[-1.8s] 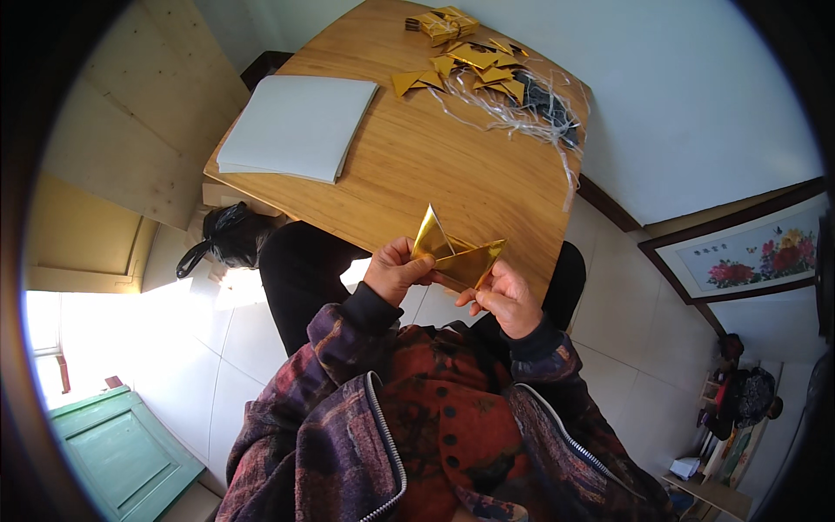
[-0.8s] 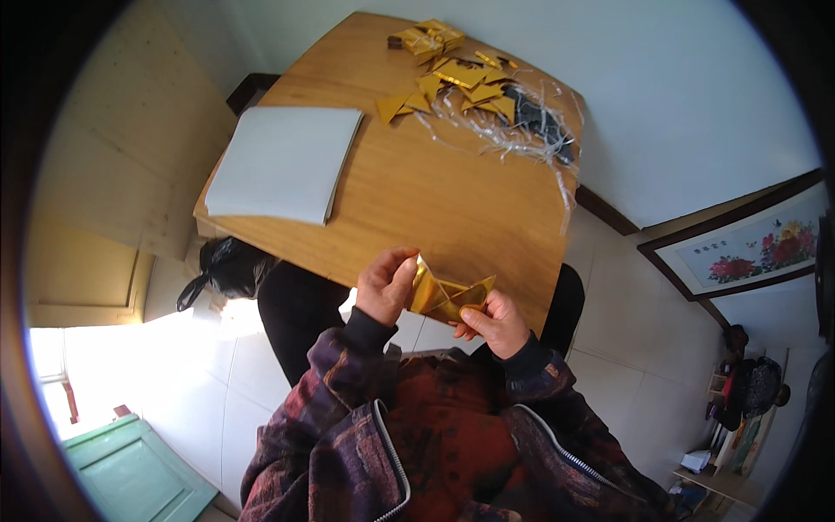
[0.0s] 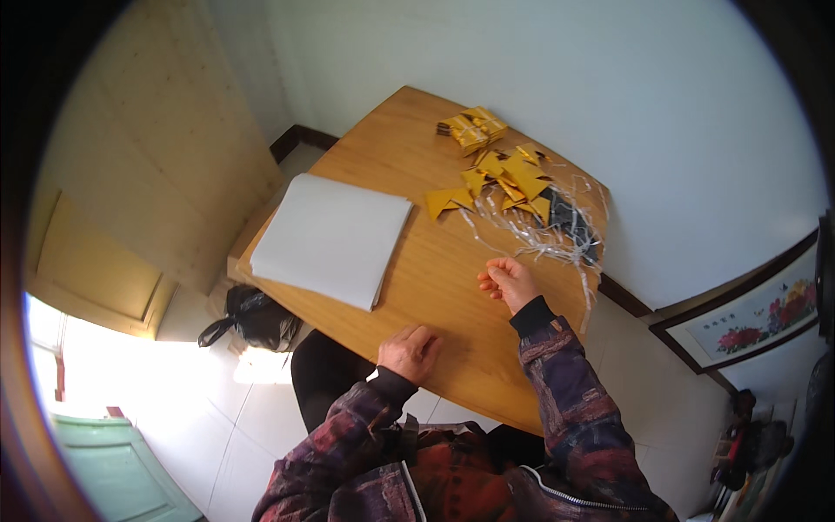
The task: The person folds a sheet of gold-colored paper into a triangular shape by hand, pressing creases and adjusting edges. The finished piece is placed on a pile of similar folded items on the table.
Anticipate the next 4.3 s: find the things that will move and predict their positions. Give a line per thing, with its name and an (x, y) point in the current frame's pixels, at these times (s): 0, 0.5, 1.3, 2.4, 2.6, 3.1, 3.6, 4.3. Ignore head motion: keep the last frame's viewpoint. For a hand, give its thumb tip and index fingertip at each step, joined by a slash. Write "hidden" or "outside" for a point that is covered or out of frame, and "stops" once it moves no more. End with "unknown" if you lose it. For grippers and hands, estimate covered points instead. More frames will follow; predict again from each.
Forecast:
gold foil sheet with white back: (331, 240) (331, 240) (330, 235) (325, 236) (326, 236) (340, 241) (461, 324) (486, 355)
left hand: (436, 342)/(431, 340) (437, 369)/(436, 359) (433, 375)/(435, 364) (432, 376)/(434, 363) (433, 375)/(433, 365) (430, 372)/(431, 364) (444, 399)/(463, 362) (419, 360)/(425, 355)
right hand: (490, 266)/(486, 267) (374, 305)/(369, 278) (381, 291)/(384, 284) (376, 287)/(377, 286) (382, 292)/(383, 288) (409, 297)/(414, 291) (509, 397)/(512, 395) (537, 411)/(542, 399)

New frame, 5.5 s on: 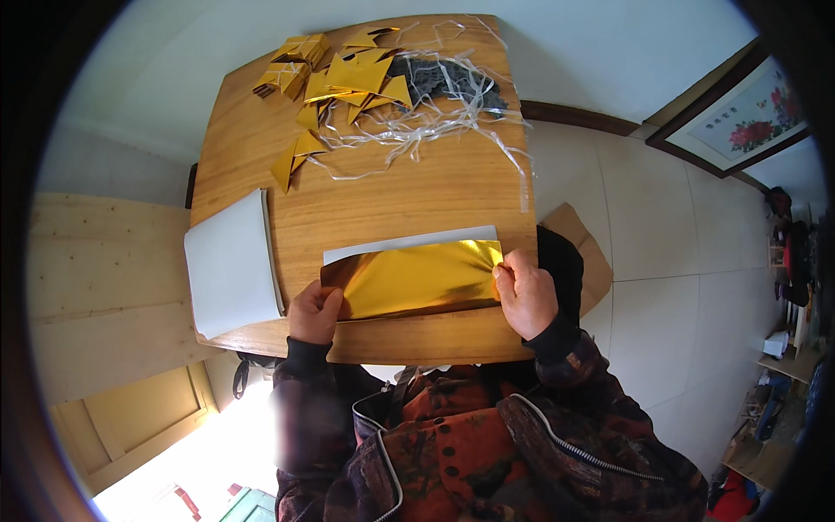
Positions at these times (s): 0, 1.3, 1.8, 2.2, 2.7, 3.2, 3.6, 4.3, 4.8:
right hand: (498, 268)/(505, 268) (502, 267)/(498, 249) (503, 265)/(498, 248) (504, 265)/(499, 247) (503, 265)/(499, 246) (500, 272)/(499, 253) (501, 278)/(498, 263) (500, 273)/(499, 256) (499, 272)/(499, 255)

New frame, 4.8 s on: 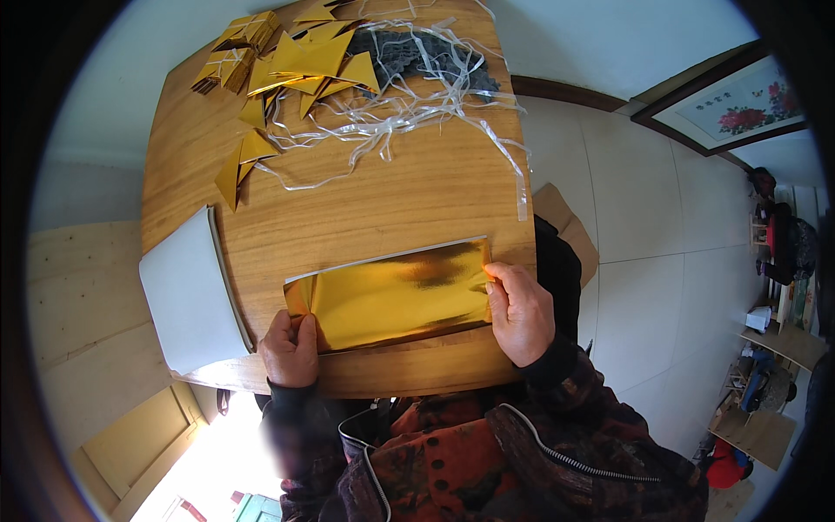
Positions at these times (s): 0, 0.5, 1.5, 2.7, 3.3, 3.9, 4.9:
left hand: (308, 318)/(304, 328) (308, 317)/(305, 330) (307, 315)/(306, 325) (321, 301)/(301, 291) (313, 305)/(294, 294) stops
right hand: (490, 285)/(490, 267) (491, 285)/(491, 266) (491, 281)/(492, 264) (492, 267)/(490, 247) (488, 274)/(485, 252) stops

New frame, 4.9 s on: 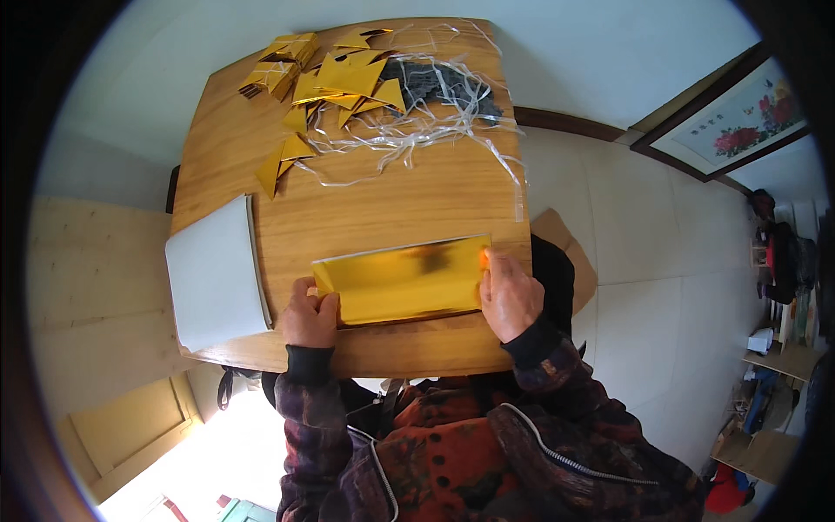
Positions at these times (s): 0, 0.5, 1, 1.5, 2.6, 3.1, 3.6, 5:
left hand: (330, 296)/(314, 285) (338, 288)/(322, 278) (335, 279)/(319, 273) (471, 333)/(465, 288) (372, 347)/(330, 308) (477, 349)/(467, 298) (439, 347)/(417, 299) (395, 294)/(366, 249)
right hand: (491, 276)/(490, 254) (481, 287)/(491, 251) (480, 281)/(490, 245) (477, 275)/(488, 240) (492, 268)/(490, 241) (488, 272)/(486, 242) (458, 283)/(484, 240) (478, 348)/(481, 295)

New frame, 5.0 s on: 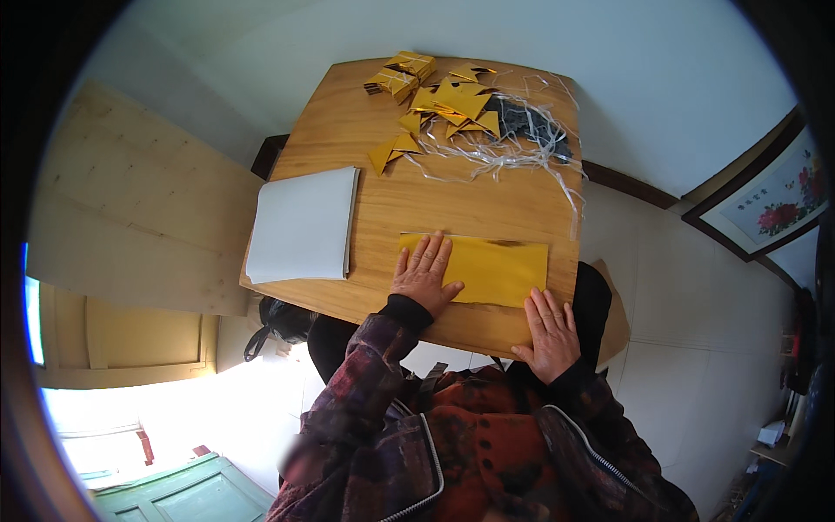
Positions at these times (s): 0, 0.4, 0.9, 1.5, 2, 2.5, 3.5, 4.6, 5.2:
gold foil sheet with white back: (474, 271) (472, 271) (465, 271) (469, 277) (471, 274) (473, 273) (467, 259) stops
left hand: (457, 284)/(443, 240) (449, 289)/(440, 245) (479, 339)/(488, 296) (498, 350)/(509, 294) (471, 358)/(491, 320) (472, 334)/(484, 324) (491, 282)/(480, 285) (486, 278)/(479, 274) (464, 282)/(462, 275)
right hand: (515, 348)/(529, 300) (514, 347)/(528, 301) (525, 294)/(530, 261) (540, 307)/(545, 286) (530, 343)/(534, 320) (528, 344)/(530, 324) (534, 319)/(543, 314) unknown

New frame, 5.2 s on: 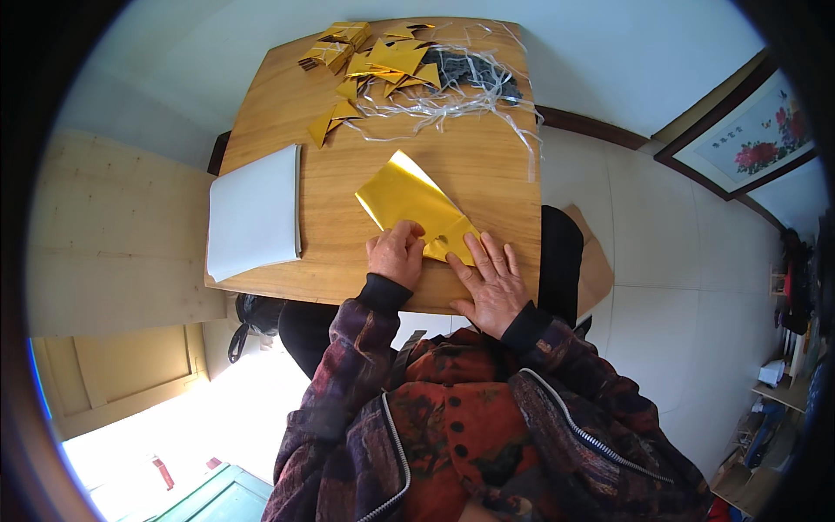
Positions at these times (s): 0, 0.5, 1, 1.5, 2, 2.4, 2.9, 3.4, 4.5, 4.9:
left hand: (422, 242)/(420, 236) (464, 278)/(460, 242) (413, 272)/(407, 254) (418, 255)/(414, 262) (418, 250)/(409, 259) (417, 253)/(411, 259) (413, 255)/(401, 253) (456, 303)/(447, 254) (456, 314)/(442, 259) (457, 311)/(443, 258)
right hand: (455, 304)/(451, 258) (452, 300)/(450, 263) (458, 304)/(450, 261) (457, 304)/(448, 260) (457, 304)/(449, 260) (457, 303)/(449, 260) (454, 303)/(447, 260) (450, 302)/(448, 259) (444, 282)/(447, 238) (481, 282)/(489, 238)

